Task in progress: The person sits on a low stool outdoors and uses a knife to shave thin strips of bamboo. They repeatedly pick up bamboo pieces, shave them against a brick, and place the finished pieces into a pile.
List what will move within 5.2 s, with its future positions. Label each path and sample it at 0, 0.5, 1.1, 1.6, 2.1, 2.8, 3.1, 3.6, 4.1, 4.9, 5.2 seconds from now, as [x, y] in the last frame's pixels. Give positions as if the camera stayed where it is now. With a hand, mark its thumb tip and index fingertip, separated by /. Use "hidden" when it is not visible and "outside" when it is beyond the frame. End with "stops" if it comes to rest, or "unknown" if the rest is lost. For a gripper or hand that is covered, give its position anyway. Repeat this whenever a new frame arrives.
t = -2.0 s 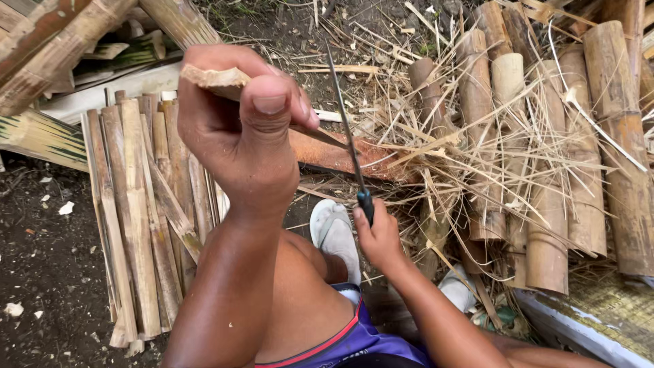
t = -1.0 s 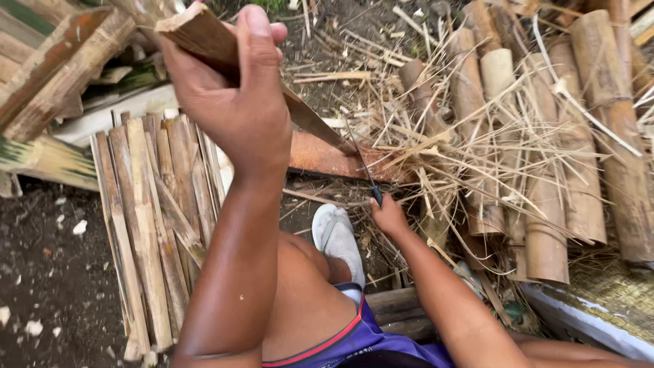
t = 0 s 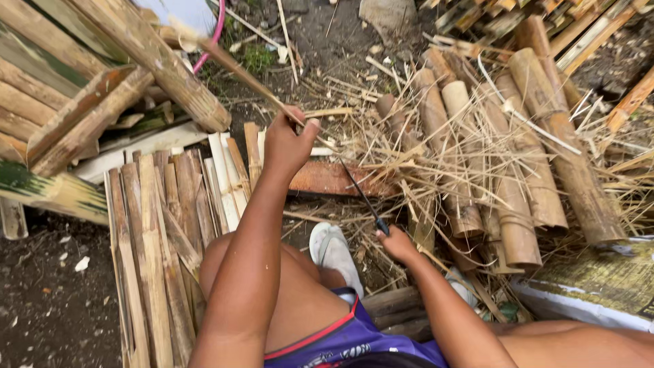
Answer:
knife with blue and black handle: [362, 195] [363, 206] [315, 193] [337, 186] [333, 185] [347, 197] [323, 200] [328, 191] [351, 200] [340, 182] [347, 192]
bamboo strip with yellowish inner face: [276, 102] [268, 146] [290, 170] [280, 174] [280, 174] [283, 178] [290, 174] [292, 177] [271, 149] [271, 139] [279, 150]
left hand: [316, 125]/[302, 121] [229, 111]/[241, 121] [266, 137]/[274, 150] [249, 141]/[259, 158] [241, 136]/[249, 152] [254, 140]/[256, 160] [263, 141]/[269, 157] [269, 154]/[271, 168] [231, 122]/[245, 110] [260, 121]/[284, 126] [278, 117]/[282, 126]
right hand: [378, 231]/[386, 236] [376, 244]/[382, 244] [346, 243]/[347, 243] [345, 217]/[354, 223] [342, 212]/[351, 214] [350, 217]/[359, 224] [347, 236]/[349, 235] [338, 213]/[339, 218] [358, 223]/[365, 228] [357, 227]/[362, 232] [359, 226]/[366, 235]

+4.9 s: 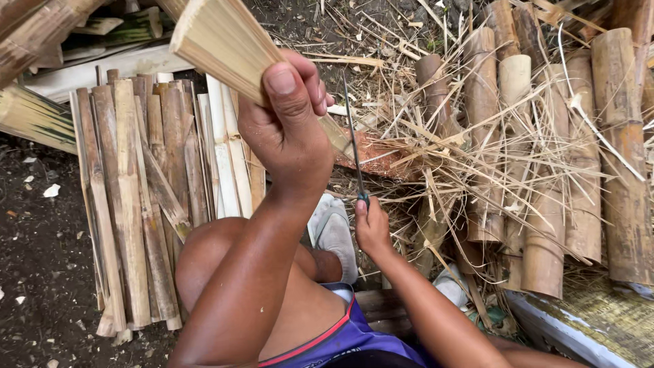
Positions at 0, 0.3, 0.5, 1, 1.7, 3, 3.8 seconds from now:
knife with blue and black handle: [355, 149] [360, 165] [358, 154] [361, 157] [367, 161] [329, 146] [327, 132]
bamboo strip with yellowish inner face: [291, 97] [298, 113] [317, 112] [322, 79] [326, 82] [152, 103] [117, 184]
left hand: [287, 85]/[318, 93] [315, 78]/[316, 90] [348, 91]/[344, 108] [336, 109]/[338, 89] [359, 82]/[351, 80] [164, 171]/[132, 155] [168, 227]/[139, 215]
right hand: [361, 205]/[365, 210] [365, 208]/[369, 217] [375, 224]/[372, 228] [373, 218]/[370, 224] [368, 200]/[362, 203] [345, 189]/[350, 203] [357, 209]/[366, 217]

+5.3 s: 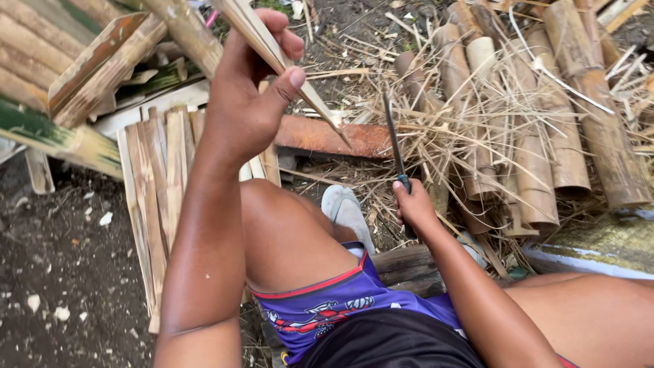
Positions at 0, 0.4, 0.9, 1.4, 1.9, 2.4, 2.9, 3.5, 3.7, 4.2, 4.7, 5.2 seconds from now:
knife with blue and black handle: [395, 148] [378, 111] [395, 91] [350, 104] [345, 120] [319, 113] [363, 131] [370, 152] [369, 137] [338, 102] [342, 92] [356, 115]
bamboo strip with whitish inner face: [289, 74] [326, 80] [355, 79] [344, 58] [333, 57] [339, 43] [341, 40] [320, 53] [342, 55] [353, 66] [352, 56] [345, 48]
left hand: [302, 71]/[279, 31] [289, 19]/[293, 22] [322, 25]/[326, 40] [317, 24]/[315, 42] [288, 12]/[293, 23] [290, 5]/[288, 7] outside outside [289, 21]/[285, 17] [311, 37]/[299, 37] [307, 32]/[290, 29] [287, 7]/[276, 12]
right hand: [395, 183]/[398, 187] [401, 200]/[404, 177] [404, 195]/[410, 178] [363, 158]/[377, 154] [361, 162]/[372, 156] [361, 157]/[369, 143] [365, 154]/[376, 150] [378, 185]/[388, 186] [379, 175]/[386, 171] [377, 175]/[385, 154] [357, 149]/[372, 147] [358, 147]/[367, 143]

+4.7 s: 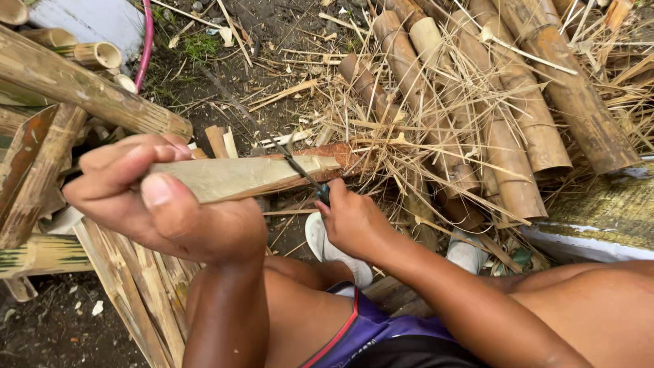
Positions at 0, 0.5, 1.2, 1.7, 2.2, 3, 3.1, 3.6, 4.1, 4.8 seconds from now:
knife with blue and black handle: [281, 150] [307, 162] [304, 158] [313, 164] [339, 176] [290, 187] [301, 159] [335, 180] [309, 167] [357, 188]
bamboo strip with whitish inner face: [245, 176] [237, 162] [221, 173] [212, 176] [179, 155] [168, 173] [162, 180] [167, 186] [184, 190] [158, 191]
left hand: [164, 183]/[151, 171] [122, 166]/[127, 152] [58, 207]/[103, 174] [37, 232]/[95, 194] outside/[19, 131] outside/[72, 173] outside/[62, 175] outside/[66, 170] [62, 180]/[147, 187] outside/[62, 150]
right hand: [313, 210]/[330, 200] [317, 199]/[327, 189] [324, 195]/[335, 193] [329, 200]/[338, 193] [352, 210]/[361, 200] [291, 206]/[302, 197] [304, 193]/[316, 190] [338, 209]/[348, 212] [322, 208]/[335, 214] [368, 217]/[380, 214]

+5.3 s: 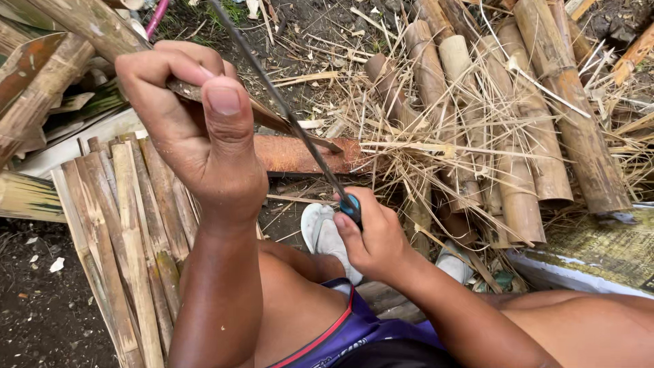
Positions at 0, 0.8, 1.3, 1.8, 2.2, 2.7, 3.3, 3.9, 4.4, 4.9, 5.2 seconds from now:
knife with blue and black handle: [304, 136] [336, 148] [308, 134] [354, 171] [370, 193] [365, 181] [312, 151] [280, 173] [308, 171] [338, 165] [335, 169]
bamboo strip with whitish inner face: [271, 120] [261, 122] [269, 111] [285, 143] [327, 175] [244, 128] [251, 156] [260, 156] [257, 160] [251, 153] [210, 141]
left hand: [227, 98]/[204, 96] [227, 107]/[207, 100] [224, 72]/[198, 86] [222, 86]/[249, 82] [308, 123]/[311, 113] [266, 122]/[261, 112] [207, 137]/[225, 150] [217, 147]/[227, 160] [232, 151]/[236, 166] [220, 131]/[232, 148] [123, 133]/[164, 116]
right hand: [341, 214]/[346, 197] [348, 196]/[357, 197] [338, 208]/[344, 197] [364, 206]/[376, 207] [374, 218]/[384, 218] [381, 221]/[383, 217] [328, 197]/[338, 190] [331, 211]/[335, 199] [326, 208]/[333, 191] [342, 193]/[353, 192] [353, 212]/[360, 198]

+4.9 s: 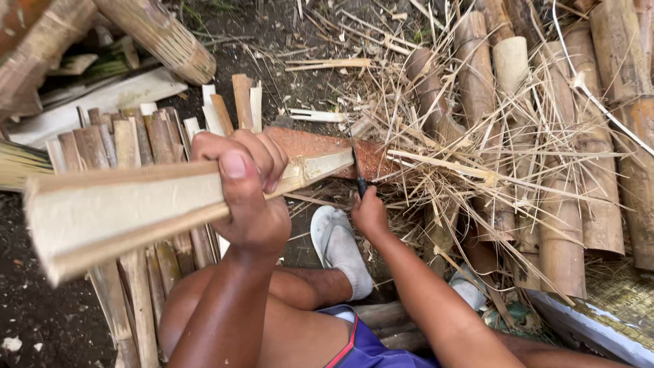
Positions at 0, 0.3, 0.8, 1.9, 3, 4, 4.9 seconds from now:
knife with blue and black handle: [356, 162] [353, 168] [319, 155] [307, 162] [331, 148] [366, 155] [330, 172]
bamboo strip with whitish inner face: [271, 179] [221, 170] [242, 203] [250, 207] [269, 175] [260, 139] [102, 100]
left hand: [236, 151]/[247, 166] [99, 162]/[163, 126] [97, 234]/[170, 186] [160, 212]/[201, 170] [238, 207]/[223, 139] [167, 94]/[151, 80] [152, 143]/[90, 127]
right hand: [355, 192]/[368, 193] [366, 218]/[375, 202] [327, 228]/[336, 215] [338, 259]/[346, 243] [363, 236]/[372, 216] [371, 201]/[383, 201] [354, 217]/[364, 218]

